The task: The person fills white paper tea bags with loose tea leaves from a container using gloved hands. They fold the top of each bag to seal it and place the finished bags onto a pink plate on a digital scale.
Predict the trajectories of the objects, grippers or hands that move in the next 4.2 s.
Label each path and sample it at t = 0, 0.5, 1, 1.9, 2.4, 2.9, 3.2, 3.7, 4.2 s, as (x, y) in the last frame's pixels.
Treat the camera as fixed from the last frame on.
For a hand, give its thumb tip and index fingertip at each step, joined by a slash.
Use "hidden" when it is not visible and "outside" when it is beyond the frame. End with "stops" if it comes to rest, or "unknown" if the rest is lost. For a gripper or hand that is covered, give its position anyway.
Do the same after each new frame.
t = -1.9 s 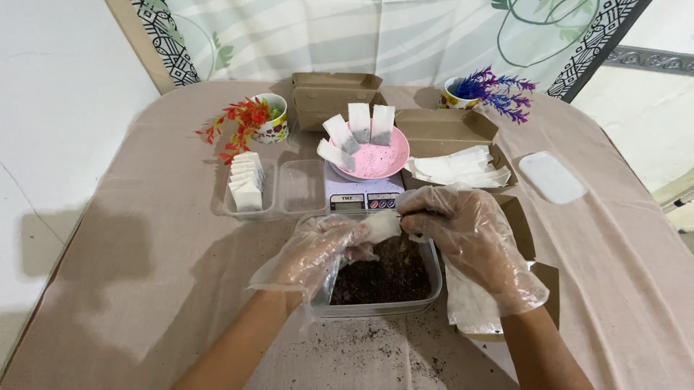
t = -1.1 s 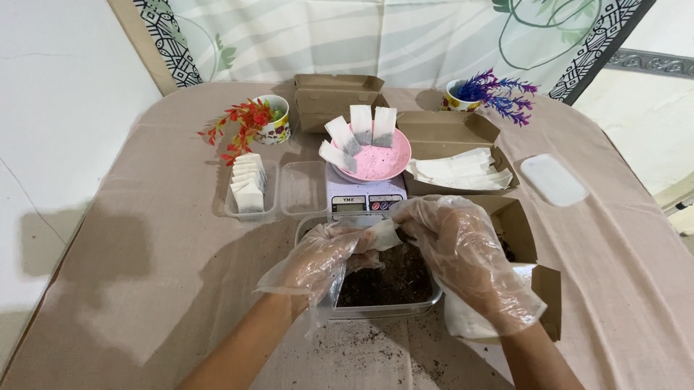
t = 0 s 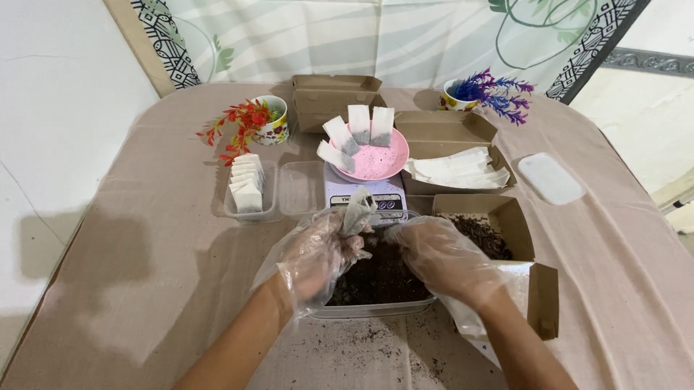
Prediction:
white paper tea bag: (358, 212) (361, 216) (371, 223) (375, 218) (383, 230) (375, 218) (375, 211) stops
left hand: (343, 217)/(343, 215) (343, 217)/(337, 217) (350, 223)/(355, 221) (352, 225)/(355, 220) (363, 246)/(374, 236) (357, 240)/(375, 233) (350, 224)/(361, 223) (358, 229)/(359, 225) (365, 221)/(357, 211)
right hand: (408, 250)/(402, 249) (386, 248)/(381, 243) (405, 223)/(391, 220) (395, 234)/(388, 218) (379, 217)/(379, 214) (375, 235)/(375, 231) (378, 235)/(378, 231) (376, 223)/(376, 220) (369, 219)/(373, 213)

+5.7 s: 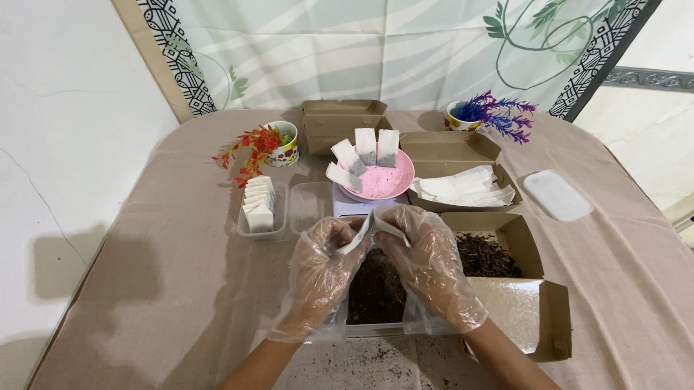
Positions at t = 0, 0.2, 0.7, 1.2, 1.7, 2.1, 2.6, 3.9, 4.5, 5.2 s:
white paper tea bag: (371, 225) (367, 227) (375, 221) (379, 233) (383, 248) (380, 247) (365, 237) (400, 152) (394, 156) (394, 156)
white paper tea bag: (345, 178) (345, 178) (345, 178) (345, 178) (345, 178) (345, 178) (345, 178) (345, 178) (336, 173) (368, 182)
left hand: (370, 241)/(353, 244) (363, 240)/(358, 236) (364, 236)/(363, 224) (384, 253)/(383, 243) (342, 223)/(348, 218) (347, 228)/(351, 220) (339, 250)/(353, 242) (351, 238)/(350, 242) (344, 242)/(347, 241) (350, 237)/(349, 232)
right hand: (363, 239)/(368, 214) (375, 234)/(375, 220) (379, 234)/(375, 237) (383, 231)/(377, 229) (381, 240)/(383, 235) (367, 235)/(386, 249) (386, 232)/(386, 224) (415, 147)/(412, 153) (338, 162)/(316, 147) (373, 168)/(370, 169)

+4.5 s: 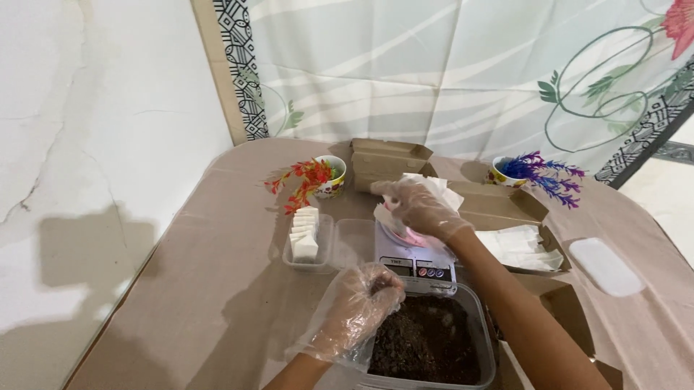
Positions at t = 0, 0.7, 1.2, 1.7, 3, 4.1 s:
white paper tea bag: (388, 218) (431, 237) (426, 300) (422, 284) (428, 298) (434, 299)
left hand: (397, 292)/(401, 292) (408, 290)/(405, 284) (432, 313)/(436, 298) (428, 293)/(433, 295) (422, 297)/(421, 289) (435, 302)/(432, 291)
right hand: (392, 207)/(372, 190) (439, 225)/(434, 224) (430, 301)/(427, 303) (439, 280)/(439, 283) (442, 292)/(435, 290) (444, 297)/(430, 297)

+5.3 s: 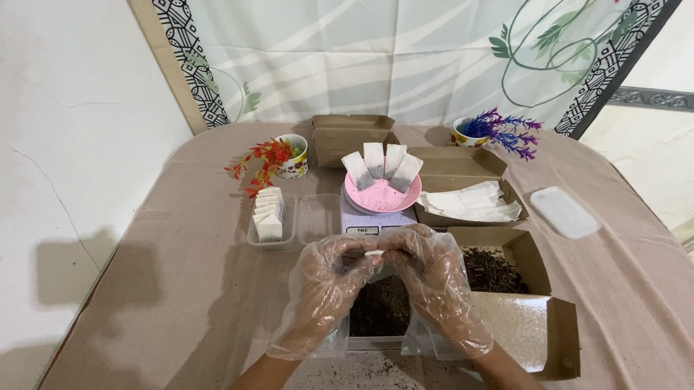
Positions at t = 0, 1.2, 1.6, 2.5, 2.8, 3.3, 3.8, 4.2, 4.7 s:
white paper tea bag: (374, 256) (379, 262) (317, 216) (264, 221) (268, 227) stops
white paper tea bag: (358, 171) (358, 171) (358, 171) (358, 171) (358, 171) (358, 171) (368, 181) stops
left hand: (382, 258)/(379, 246) (384, 269)/(396, 261) (376, 260)/(358, 269) (356, 244)/(362, 239) (373, 251)/(372, 248) stops
right hand: (389, 247)/(378, 246) (407, 259)/(400, 240) (310, 217)/(318, 211) (273, 215)/(271, 219) (281, 180)/(275, 195) (364, 156)/(351, 153) (369, 159)/(375, 163) (376, 185)/(377, 179) (370, 184)/(373, 180)

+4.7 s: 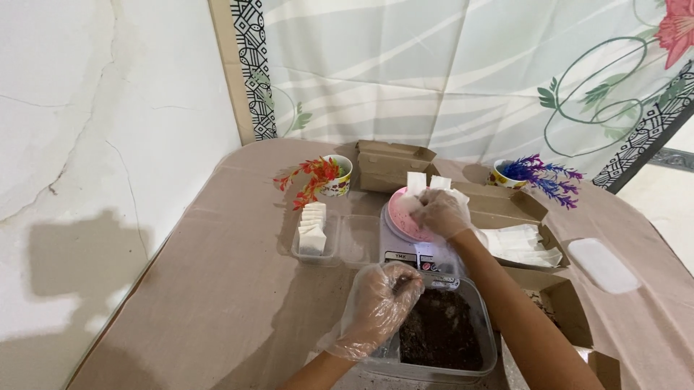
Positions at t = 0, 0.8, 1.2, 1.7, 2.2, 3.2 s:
white paper tea bag: (411, 205) (414, 260) (420, 259) (425, 274) (427, 280) (430, 284)
left hand: (419, 281)/(421, 280) (411, 273)/(419, 269) (422, 272)/(426, 260) (422, 270)/(430, 262) (412, 266)/(419, 266) (413, 268)/(416, 256)
right hand: (412, 212)/(414, 209) (418, 257)/(420, 260) (418, 266)/(422, 261) (422, 262)/(424, 267) (432, 261)/(424, 258) (428, 262)/(424, 269)

